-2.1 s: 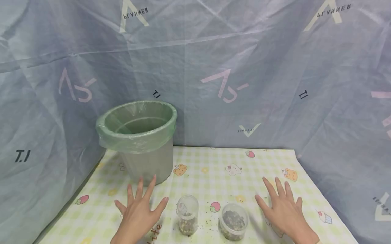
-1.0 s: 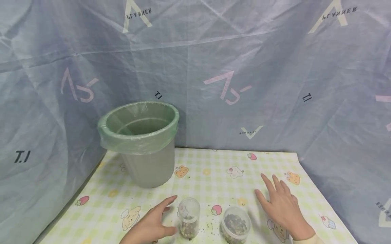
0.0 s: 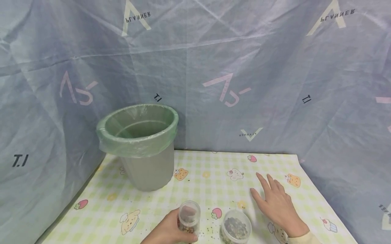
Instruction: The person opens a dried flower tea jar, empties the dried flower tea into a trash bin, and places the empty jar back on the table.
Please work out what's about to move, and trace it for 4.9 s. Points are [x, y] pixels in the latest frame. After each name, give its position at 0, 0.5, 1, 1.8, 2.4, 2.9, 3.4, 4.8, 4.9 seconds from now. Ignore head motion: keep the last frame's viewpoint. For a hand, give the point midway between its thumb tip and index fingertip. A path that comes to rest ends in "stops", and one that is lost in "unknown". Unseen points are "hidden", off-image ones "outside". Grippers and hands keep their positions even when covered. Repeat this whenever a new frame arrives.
tall clear plastic jar of dried flower tea: [189, 222] [191, 219] [190, 199] [199, 176] [207, 170] [208, 171] [211, 173] [213, 178] [213, 178]
clear round plastic jar lid: [189, 211] [192, 209] [191, 191] [202, 170] [212, 165] [215, 166] [221, 168] [224, 173] [224, 173]
left hand: [197, 225] [198, 225] [197, 207] [205, 183] [210, 177] [211, 177] [211, 179] stops
right hand: [254, 182] [252, 179] [251, 177] [246, 170] [236, 158] [224, 159] [219, 163] [219, 169] [219, 170]

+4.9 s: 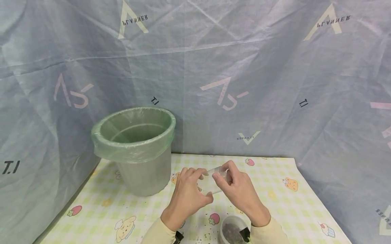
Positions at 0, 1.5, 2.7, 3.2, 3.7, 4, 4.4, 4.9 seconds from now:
right hand: [217, 174] [216, 176] [217, 183] [220, 186] [219, 182] [216, 172] [217, 169] [218, 175]

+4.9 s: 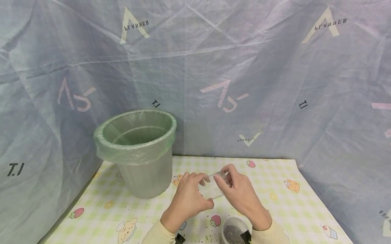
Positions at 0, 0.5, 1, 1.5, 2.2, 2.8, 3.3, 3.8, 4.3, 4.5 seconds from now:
right hand: [218, 176] [219, 178] [218, 177] [216, 178] [215, 179] [215, 181] [217, 185] [219, 188] [220, 188] [218, 184]

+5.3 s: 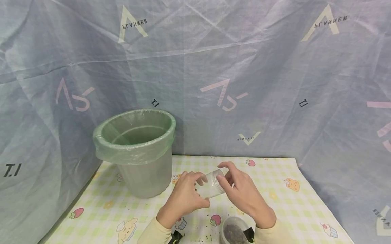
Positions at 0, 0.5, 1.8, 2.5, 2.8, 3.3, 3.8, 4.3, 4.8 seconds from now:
tall clear plastic jar of dried flower tea: [209, 185] [209, 186] [208, 185] [208, 185] [208, 185] [208, 186] [208, 186] [203, 180] [193, 172]
left hand: [209, 192] [209, 192] [208, 192] [208, 192] [208, 192] [208, 192] [208, 192] [203, 187] [195, 179]
right hand: [217, 172] [216, 176] [214, 176] [214, 178] [215, 180] [218, 183] [221, 184] [225, 179] [223, 182]

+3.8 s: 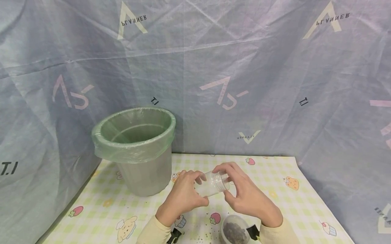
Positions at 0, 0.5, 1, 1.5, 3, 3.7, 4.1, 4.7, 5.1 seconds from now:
tall clear plastic jar of dried flower tea: [208, 184] [203, 178] [193, 171] [182, 164] [168, 159] stops
clear round plastic jar lid: [221, 181] [225, 179] [223, 181] [215, 189] [194, 220] [188, 232] [186, 234] stops
left hand: [207, 191] [203, 186] [195, 178] [185, 173] [174, 167] stops
right hand: [221, 182] [225, 178] [223, 180] [214, 188] [191, 218] [184, 235] [183, 241] stops

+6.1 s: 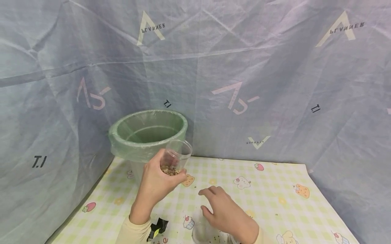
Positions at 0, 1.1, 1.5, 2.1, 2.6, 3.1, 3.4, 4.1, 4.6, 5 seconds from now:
tall clear plastic jar of dried flower tea: [175, 158] [162, 155] [157, 154] [147, 152] [141, 150] [144, 150] [143, 147] [132, 130] [129, 120] [132, 113]
left hand: [182, 166] [170, 162] [165, 160] [156, 158] [150, 157] [153, 157] [153, 154] [140, 138] [134, 126] [133, 120]
right hand: [201, 201] [201, 156] [190, 144] [176, 137] [169, 141] stops

